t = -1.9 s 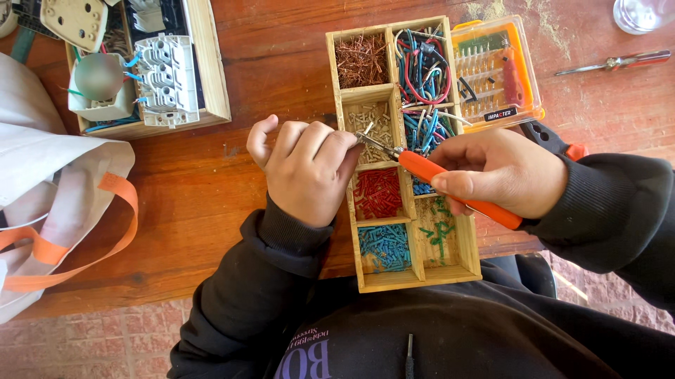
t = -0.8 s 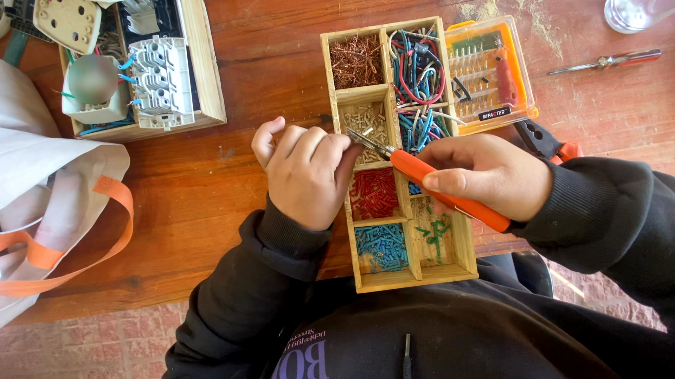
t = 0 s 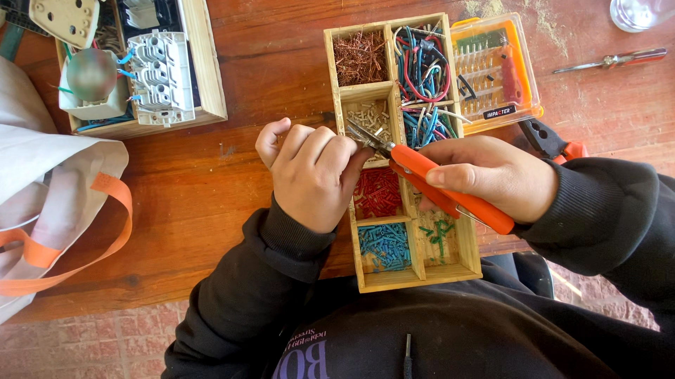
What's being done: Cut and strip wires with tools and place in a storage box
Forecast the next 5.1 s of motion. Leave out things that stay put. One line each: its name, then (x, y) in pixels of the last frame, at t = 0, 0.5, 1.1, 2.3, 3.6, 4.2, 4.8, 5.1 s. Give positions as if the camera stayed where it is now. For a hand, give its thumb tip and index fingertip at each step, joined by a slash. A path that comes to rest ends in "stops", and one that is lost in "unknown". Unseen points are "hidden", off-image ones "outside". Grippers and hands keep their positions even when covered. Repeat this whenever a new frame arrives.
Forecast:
orange-handled pruning shears: (420, 171) (417, 170) (415, 169) (445, 167) (440, 175) (430, 170) (422, 172) (422, 170)
short white wire piece: hidden hidden hidden (346, 153) (359, 148) (359, 149) (359, 143) (356, 148)
left hand: (369, 140)/(344, 163) (370, 140)/(346, 161) (368, 139)/(346, 159) (340, 150)/(341, 150) (363, 149)/(353, 153) (367, 149)/(355, 152) (372, 148)/(352, 156) (373, 149)/(351, 148)
right hand: (425, 175)/(421, 201) (424, 173)/(414, 196) (420, 173)/(414, 188) (456, 187)/(450, 126) (451, 202)/(448, 194) (448, 199)/(431, 200) (438, 203)/(422, 197) (435, 197)/(424, 197)

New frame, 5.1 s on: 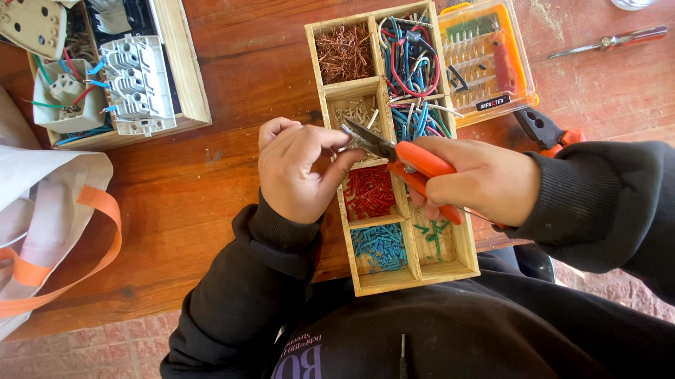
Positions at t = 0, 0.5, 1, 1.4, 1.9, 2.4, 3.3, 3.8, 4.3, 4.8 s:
orange-handled pruning shears: (416, 165) (413, 145) (412, 147) (412, 146) (438, 148) (446, 148) (618, 90) (633, 82) stops
metal tweezers: (480, 158) (480, 158) (480, 158) (480, 158) (480, 158) (480, 158) (480, 158) (480, 158) (480, 158) (509, 157)
short white wire piece: (346, 146) (346, 140) (345, 141) (342, 138) (322, 129) (342, 137) (341, 137) hidden hidden hidden
left hand: (363, 146)/(341, 147) (351, 140)/(346, 137) (351, 138)/(349, 142) (341, 133)/(339, 140) (312, 117)/(327, 131) (330, 127)/(336, 136) (352, 136)/(367, 129) (357, 140)/(370, 134) (404, 157)/(401, 165) (395, 139)/(401, 145)
right hand: (430, 193)/(419, 193) (430, 170)/(444, 173) (426, 167)/(440, 176) (431, 167)/(433, 182) (467, 177)/(428, 173) (475, 185)/(459, 189) (591, 131)/(640, 67) (659, 128)/outside (497, 155)/(494, 149) (524, 163)/(527, 163)

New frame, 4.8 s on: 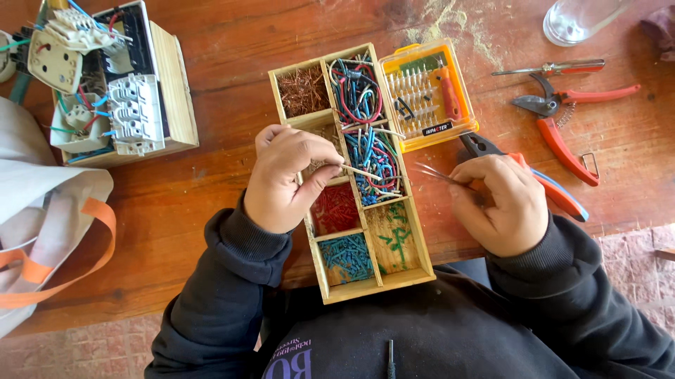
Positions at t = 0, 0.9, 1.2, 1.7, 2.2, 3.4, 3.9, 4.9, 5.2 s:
metal tweezers: (447, 179) (336, 121) (353, 105) (343, 122) (340, 122) (362, 109) (356, 71) (306, 55) (405, 92)
straight white wire piece: (360, 171) (327, 158) (321, 149) (336, 161) (328, 161) (318, 142) (260, 104) (253, 107) (265, 123)
left hand: (337, 162)/(338, 167) (328, 158)/(322, 148) (316, 151)/(314, 147) (327, 151)/(324, 157) (323, 147)/(307, 169) (308, 134)/(312, 137) (252, 105)/(255, 104) (228, 103)/(229, 100) (243, 120)/(245, 113)
right hand: (458, 184)/(459, 184) (332, 154)/(328, 148) (349, 140)/(337, 133) (333, 159)/(335, 153) (336, 158)/(329, 152) (365, 144)/(364, 149) (356, 105)/(358, 112) (320, 100)/(317, 88) (430, 124)/(401, 125)

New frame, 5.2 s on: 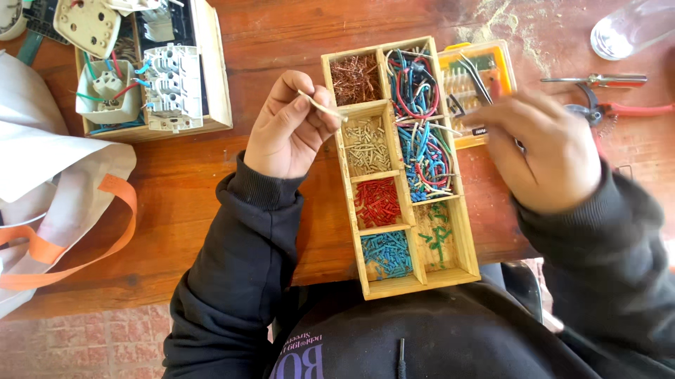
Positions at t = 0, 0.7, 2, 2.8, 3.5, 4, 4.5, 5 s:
orange-handled pruning shears: (610, 114) (610, 114) (418, 198) (412, 185) (405, 189) (443, 194) (479, 186) (619, 113)
metal tweezers: (481, 86) (499, 181) stops
straight white wire piece: (322, 106) (343, 136) (336, 148) (345, 145) (346, 144) (346, 145) (340, 140) (340, 140)
left hand: (304, 101)/(308, 94) (327, 128)/(325, 122) (325, 147)/(322, 147) (347, 146)/(345, 145) (353, 142)/(348, 144) (339, 137)/(349, 143) (334, 132)/(347, 141) (349, 140)/(355, 138)
right hand: (498, 122)/(465, 120) (561, 158)/(564, 145) (436, 190)/(381, 205) (419, 176)/(391, 188) (417, 182)/(380, 196) (469, 187)/(403, 207) (519, 184)/(435, 197) (590, 147)/(625, 101)

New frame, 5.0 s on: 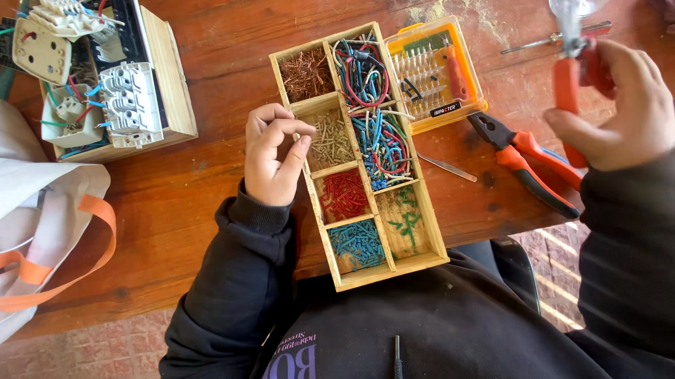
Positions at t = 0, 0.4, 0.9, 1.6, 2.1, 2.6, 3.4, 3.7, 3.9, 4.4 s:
orange-handled pruning shears: (576, 76) (545, 77) stops
metal tweezers: (447, 167) (447, 167) (447, 167) (447, 167) (447, 167) (447, 167) (447, 167) (436, 154) (456, 159) (388, 113)
long curved white wire: hidden hidden hidden hidden (365, 113) (361, 111) (321, 127) (321, 133) (313, 135) (314, 137)
left hand: (305, 136)/(312, 132) (304, 135)/(313, 133) (363, 139)/(354, 123) (360, 123)/(352, 123) (361, 107)/(357, 113) (343, 108)/(343, 112) (279, 101)/(275, 100) (279, 106)/(272, 107) (273, 109)/(266, 109) (273, 112)/(267, 114)
right hand: (552, 114)/(583, 63) (519, 121)/(563, 59) (432, 175)/(440, 163) (427, 180)/(429, 160) (424, 179)/(431, 149) (423, 178)/(430, 148) (432, 164)/(430, 157) (435, 165)/(435, 158) (462, 172)/(458, 162) (369, 140)/(368, 132)

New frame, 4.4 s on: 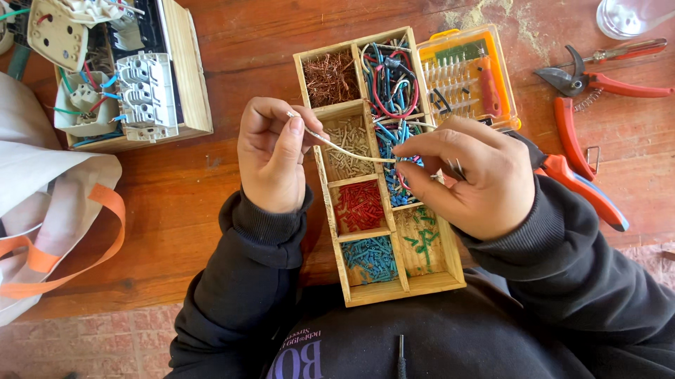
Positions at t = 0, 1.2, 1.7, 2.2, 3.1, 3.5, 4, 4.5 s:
metal tweezers: (456, 166) (426, 150) (426, 142) (407, 142) (432, 126) (425, 99) (383, 84) (330, 149)
long curved white wire: (340, 149) (324, 165) (329, 187) (330, 190) (289, 143) (247, 122) (247, 123) (301, 159)
left hand: (297, 119)/(291, 121) (353, 159)/(355, 160) (352, 171)/(362, 171) (354, 175)/(360, 172) (316, 133)/(313, 136) (272, 111)/(264, 111) (281, 112)/(276, 111) (334, 150)/(342, 147)
right hand: (399, 158)/(399, 150) (398, 156)/(387, 152) (398, 158)/(393, 158) (402, 161)/(396, 159) (423, 139)/(419, 134) (421, 113)/(426, 112) (416, 78)/(410, 72) (387, 106)/(378, 108)

